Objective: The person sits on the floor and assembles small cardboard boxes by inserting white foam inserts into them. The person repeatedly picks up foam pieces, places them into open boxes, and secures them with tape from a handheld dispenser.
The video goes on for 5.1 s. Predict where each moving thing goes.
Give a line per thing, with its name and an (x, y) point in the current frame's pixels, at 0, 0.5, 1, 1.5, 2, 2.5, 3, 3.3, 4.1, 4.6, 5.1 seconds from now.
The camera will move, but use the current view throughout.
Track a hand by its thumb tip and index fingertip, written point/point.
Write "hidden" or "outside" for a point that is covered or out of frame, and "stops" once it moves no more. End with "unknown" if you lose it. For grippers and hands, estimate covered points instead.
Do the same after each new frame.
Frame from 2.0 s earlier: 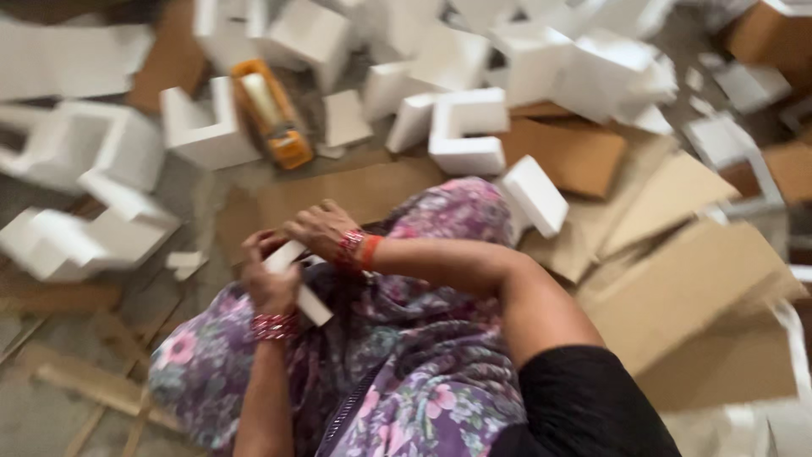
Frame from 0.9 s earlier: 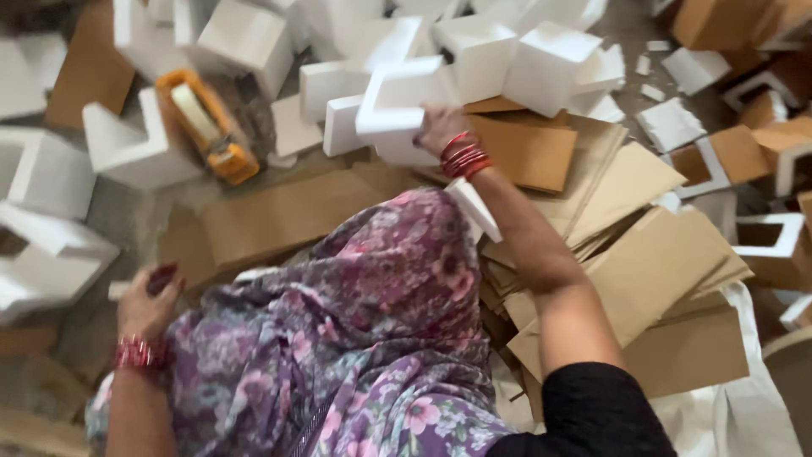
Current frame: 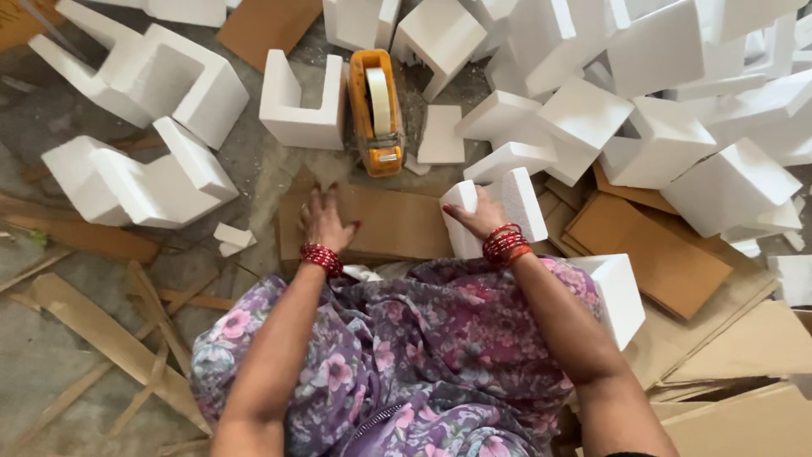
white U-shaped foam insert: (495, 213) (491, 207) (438, 215) (431, 219) (401, 238) (402, 238) (382, 244) (385, 235) (387, 240) (385, 232) (373, 236)
tan cardboard strip: (406, 223) (383, 223) (374, 225) (370, 219) (368, 222) (365, 222) (352, 231) (408, 218) (428, 214) (430, 206) (381, 223)
left hand: (357, 226)/(333, 188) (352, 259)/(360, 197) (333, 263)/(332, 204) (311, 239)/(292, 218) (314, 235)/(283, 213) (302, 231)/(277, 214) (339, 218)/(334, 205) (371, 229)/(348, 201) (361, 232)/(335, 205) (359, 229)/(333, 204) (361, 228)/(325, 208)
right hand: (447, 208)/(472, 187) (466, 189)/(486, 175) (386, 202)/(405, 183) (383, 200)/(403, 185) (358, 210)/(380, 194) (360, 210)/(385, 193) (341, 208)/(362, 203) (361, 188)/(350, 203) (464, 216)/(474, 225) (466, 213)/(469, 212) (400, 238)/(409, 190)

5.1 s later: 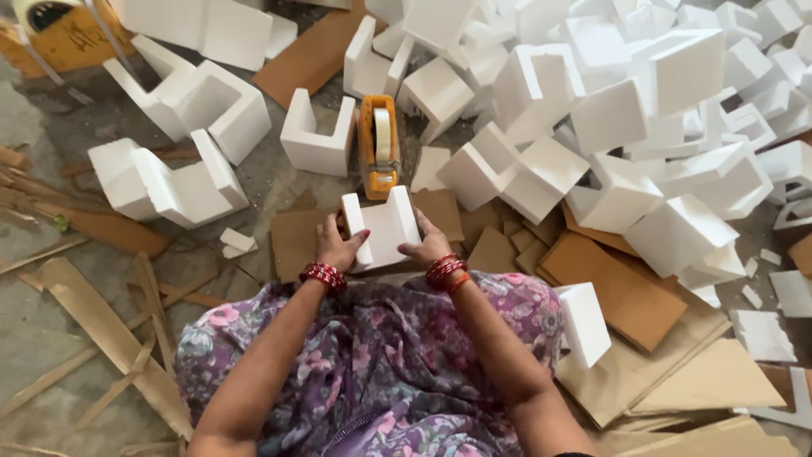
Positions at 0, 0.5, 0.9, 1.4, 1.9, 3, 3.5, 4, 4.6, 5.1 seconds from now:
white U-shaped foam insert: (382, 227) (395, 223) (386, 222) (379, 224) (387, 234) (407, 238) (403, 232) (395, 227) (385, 241) (398, 248)
tan cardboard strip: (384, 237) (363, 230) (413, 224) (411, 227) (381, 269) (453, 225) (448, 223) (441, 216) (382, 291) (404, 305)
orange-brown creased cardboard strip: (614, 289) (614, 289) (614, 289) (614, 289) (614, 289) (614, 289) (624, 290) (703, 227) (406, 218) (408, 230)
left hand: (368, 232)/(338, 212) (368, 230)/(350, 216) (374, 238)/(344, 203) (366, 240)/(333, 212) (353, 266)/(343, 255) (381, 291)/(404, 211) (379, 282)/(398, 209) (374, 280)/(391, 208) (389, 269)/(391, 230) (380, 245)/(382, 196)
right hand: (402, 247)/(414, 206) (421, 238)/(431, 203) (408, 251)/(433, 210) (404, 248)/(423, 210) (423, 224)/(402, 193) (621, 316)/(622, 274) (600, 308)/(613, 265) (661, 289)/(727, 222) (405, 231)/(442, 183) (413, 239)/(420, 230)

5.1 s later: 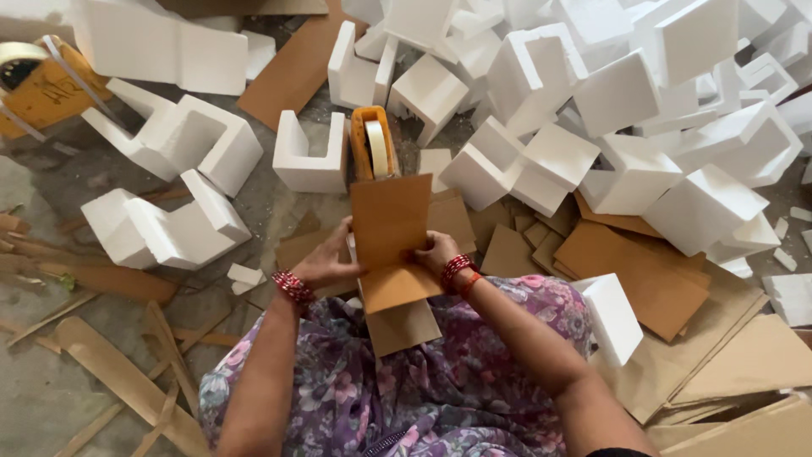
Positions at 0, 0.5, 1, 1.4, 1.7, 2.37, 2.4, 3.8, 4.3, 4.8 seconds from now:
tan cardboard strip: (402, 325) (395, 322) (394, 321) (396, 320) (394, 321) (388, 324) (386, 327) (382, 331) (386, 333) (384, 337)
orange-brown creased cardboard strip: (395, 248) (386, 257) (387, 254) (385, 257) (387, 257) (387, 258) (386, 261) (383, 264) (388, 268) (386, 271)
left hand: (367, 267)/(363, 216) (368, 246)/(364, 231) (368, 228)/(362, 231) (358, 237)/(363, 214) (361, 236)/(363, 221) (361, 237)/(376, 216) (362, 238)/(378, 216) (366, 248)/(380, 225) (371, 248)/(383, 226) (369, 255)/(380, 231)
right hand: (404, 252)/(411, 240) (397, 249)/(400, 253) (391, 251)/(398, 249) (388, 252)/(390, 246) (395, 232)/(387, 230) (393, 234)/(388, 213) (393, 235)/(389, 214) (402, 259)/(403, 264) (401, 246)/(411, 234) (396, 190)/(397, 204)

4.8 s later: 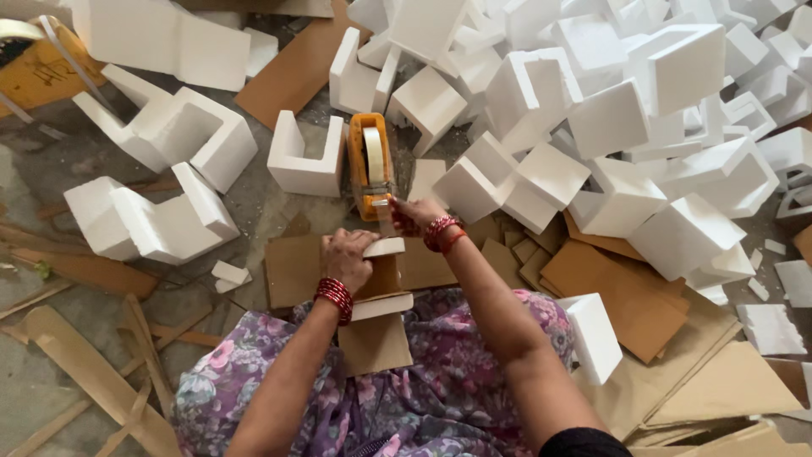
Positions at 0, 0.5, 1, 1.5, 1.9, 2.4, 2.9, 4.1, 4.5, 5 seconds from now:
white U-shaped foam insert: (376, 278) (377, 273) (379, 276) (376, 281) (380, 283) (397, 275) (402, 269) (406, 276) (409, 283) (409, 284)
tan cardboard strip: (376, 344) (377, 339) (378, 343) (372, 349) (376, 353) (385, 344) (391, 341) stops
orange-brown creased cardboard strip: (381, 277) (383, 272) (385, 275) (382, 280) (380, 283) (393, 274) (393, 270) (392, 278) (404, 285) (406, 285)
left hand: (364, 261)/(377, 237) (365, 255)/(379, 235) (368, 255)/(376, 237) (369, 260)/(374, 243) (355, 265)/(360, 245) (375, 251)/(372, 233) (376, 250)/(382, 230) (389, 255)/(389, 238) (393, 268)/(394, 252) (395, 268)/(394, 250)
right hand: (393, 197)/(393, 211) (379, 208)/(383, 216) (382, 223)/(387, 227) (404, 241)/(409, 216) (393, 261)/(402, 238) (391, 189)/(398, 195) (402, 245)/(398, 253) (401, 273)/(399, 269) (382, 204)/(385, 218) (384, 211)/(388, 216)

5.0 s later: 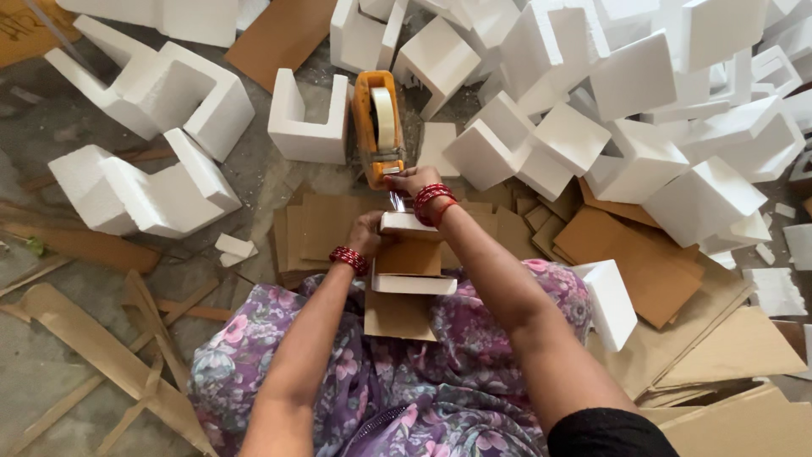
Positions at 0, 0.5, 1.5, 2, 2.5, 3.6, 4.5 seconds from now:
white U-shaped foam insert: (414, 254) (412, 248) (395, 249) (385, 234) (374, 241) (381, 244) (387, 236)
tan cardboard strip: (400, 315) (397, 309) (390, 303) (386, 263) (381, 275) (386, 286) (393, 267)
orange-brown creased cardboard strip: (410, 255) (408, 250) (393, 249) (382, 239) (372, 240) (383, 244) (391, 234)
left hand: (398, 238)/(397, 219) (376, 219)/(374, 199) (358, 261)/(341, 258) (355, 243)/(340, 199) (348, 220)/(373, 194) (371, 220)/(373, 200) (364, 220)/(386, 190)
right hand: (386, 178)/(390, 183) (405, 212)/(411, 204) (402, 232)/(404, 213) (415, 241)/(427, 245) (399, 230)/(398, 228) (423, 199)/(421, 183) (389, 156)/(397, 167)

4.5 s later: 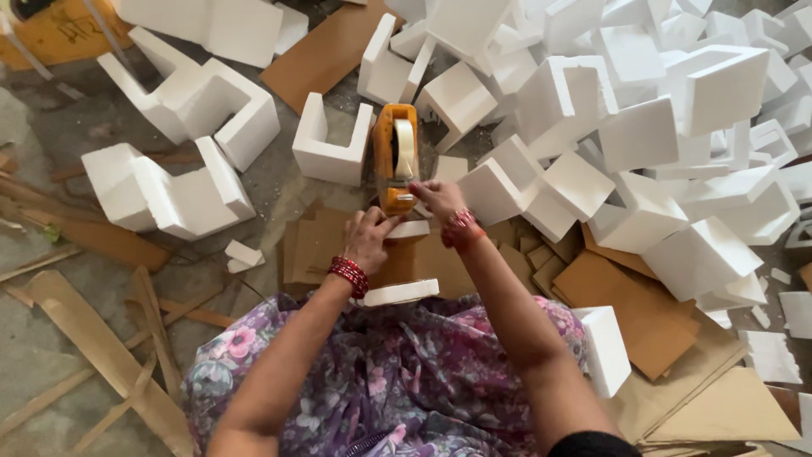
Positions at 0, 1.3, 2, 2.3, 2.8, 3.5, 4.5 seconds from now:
white U-shaped foam insert: (397, 263) (397, 273) (392, 279) (393, 279) (391, 274) (392, 273) (434, 268)
tan cardboard strip: (398, 293) (395, 305) (392, 308) (392, 310) (389, 304) (391, 305) (431, 297)
orange-brown creased cardboard strip: (401, 261) (400, 272) (397, 276) (399, 278) (397, 271) (390, 273) (419, 267)
left hand: (377, 244)/(402, 219) (379, 248)/(404, 230) (376, 252)/(399, 235) (379, 252)/(400, 236) (375, 251)/(396, 236) (358, 254)/(374, 235) (409, 244)/(421, 225)
right hand: (409, 187)/(415, 199) (417, 248)/(424, 238) (402, 202)/(400, 211) (403, 213)/(402, 214) (408, 233)/(405, 228) (412, 258)/(416, 231) (430, 261)/(427, 267)

